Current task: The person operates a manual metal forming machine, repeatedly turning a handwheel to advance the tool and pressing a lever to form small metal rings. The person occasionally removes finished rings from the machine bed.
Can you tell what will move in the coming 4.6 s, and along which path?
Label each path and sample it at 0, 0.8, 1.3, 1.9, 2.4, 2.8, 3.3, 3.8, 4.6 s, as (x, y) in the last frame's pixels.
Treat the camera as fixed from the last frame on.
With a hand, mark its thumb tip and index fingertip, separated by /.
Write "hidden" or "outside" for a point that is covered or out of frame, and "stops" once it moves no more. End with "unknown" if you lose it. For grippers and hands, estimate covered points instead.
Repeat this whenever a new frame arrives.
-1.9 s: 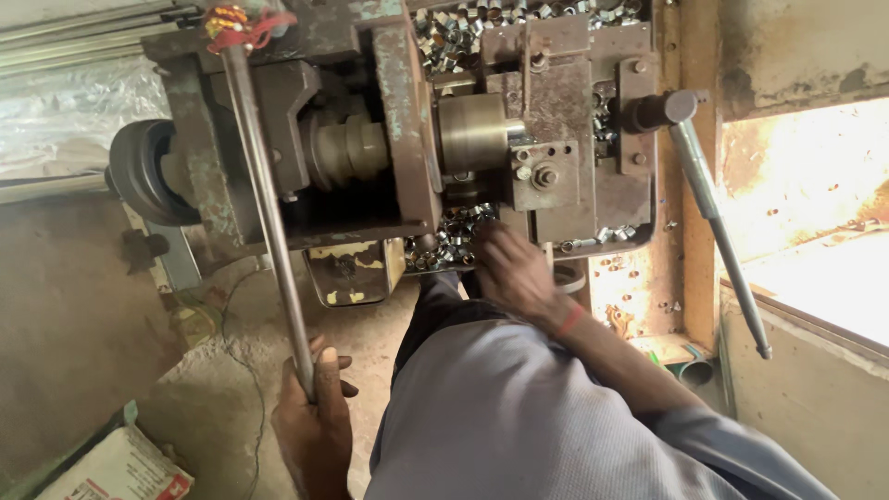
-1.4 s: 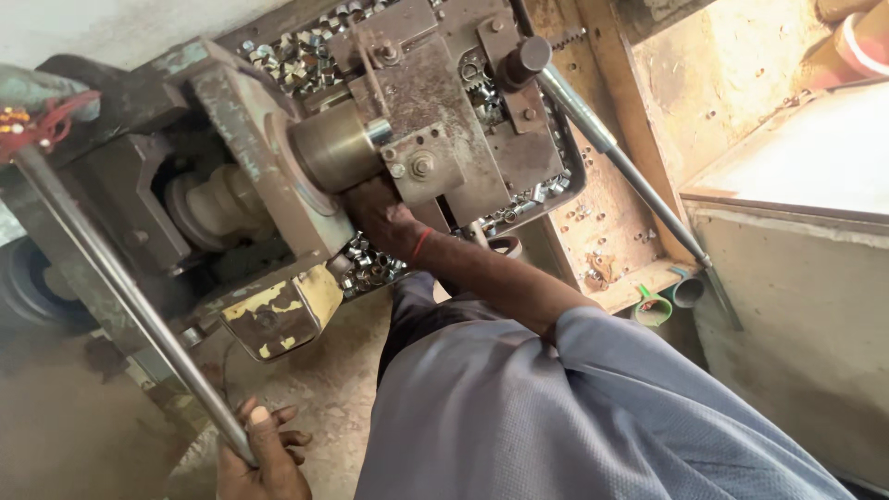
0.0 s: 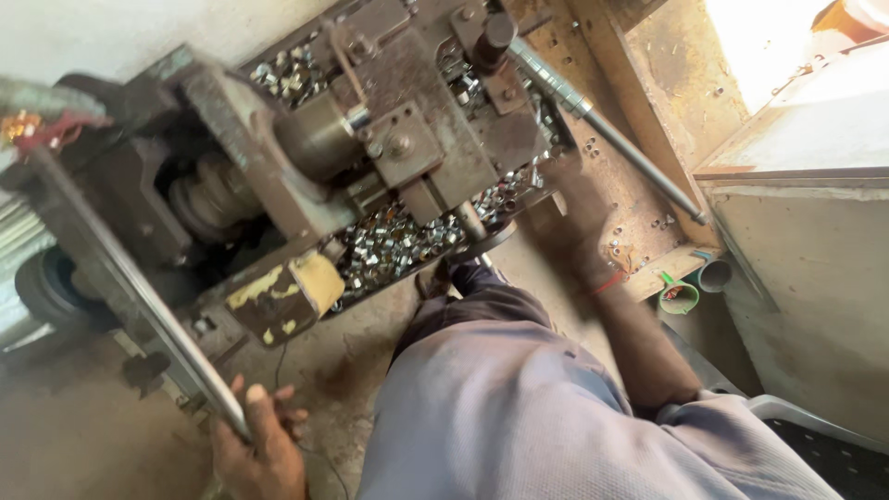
long steel clamp lever with red thread: (142, 292) (177, 253) (163, 219) (163, 219) (163, 219) (163, 219) (163, 219) (195, 213) (158, 278)
grey steel feed lever with round hub: (604, 128) (632, 54) (615, 72) (520, 61) (482, 69) (477, 81) (594, 59) (628, 49) (613, 117)
left hand: (258, 388)/(244, 377) (262, 375)/(211, 346) (336, 382)/(326, 354) outside outside outside (463, 227)/(458, 218) (248, 365)/(227, 343) (129, 489)/(148, 452)
right hand: (532, 202)/(523, 187) (651, 105)/(673, 112) (635, 133)/(654, 120) (553, 134)/(560, 138) (521, 142)/(527, 139) (533, 153)/(543, 148) (627, 122)/(639, 130) (660, 110)/(685, 129) (554, 226)/(559, 206)

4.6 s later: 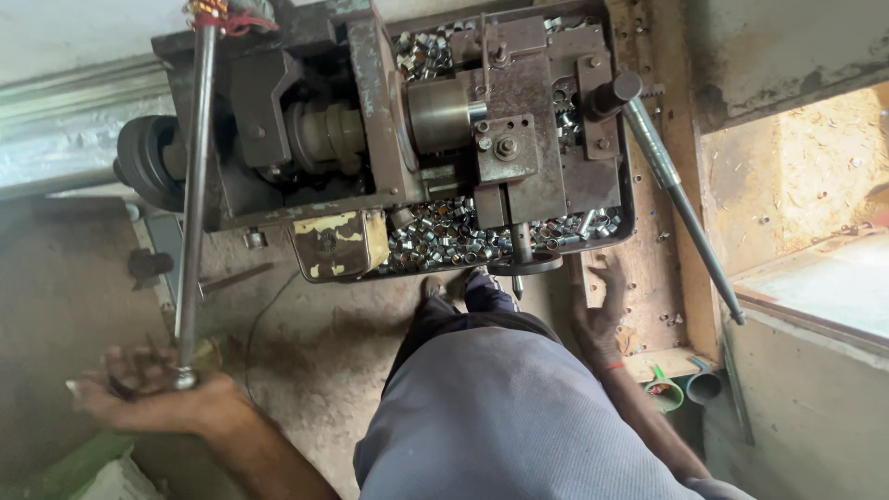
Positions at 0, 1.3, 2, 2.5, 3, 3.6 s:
long steel clamp lever with red thread: (195, 201) (179, 218) hidden hidden hidden (174, 221)
dark metal handwheel: (525, 264) (521, 282) (514, 274) (511, 270) (505, 252) (515, 263)
left hand: (85, 397)/(117, 367) (117, 317)/(111, 339) unknown
right hand: (577, 285)/(589, 267) (478, 297)/(490, 300) (501, 295)/(497, 298) (506, 295)/(501, 290) (568, 262)/(544, 291) (583, 262)/(556, 298)

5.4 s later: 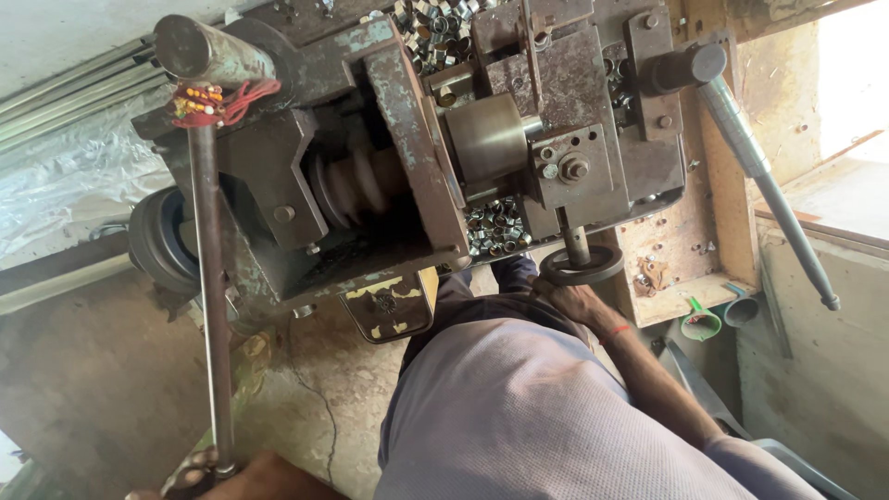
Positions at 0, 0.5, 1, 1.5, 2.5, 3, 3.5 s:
left hand: (176, 464)/(130, 490) (186, 495)/(155, 492) outside/(143, 480) (173, 484)/(129, 488) (212, 472)/(158, 487) (227, 468)/(176, 483) (228, 471)/(193, 487)
right hand: (534, 280)/(541, 289) (561, 280)/(555, 274) (649, 237)/(602, 254) (641, 234)/(595, 249) (593, 271)/(587, 251) (565, 269)/(562, 262) (563, 270)/(562, 263)

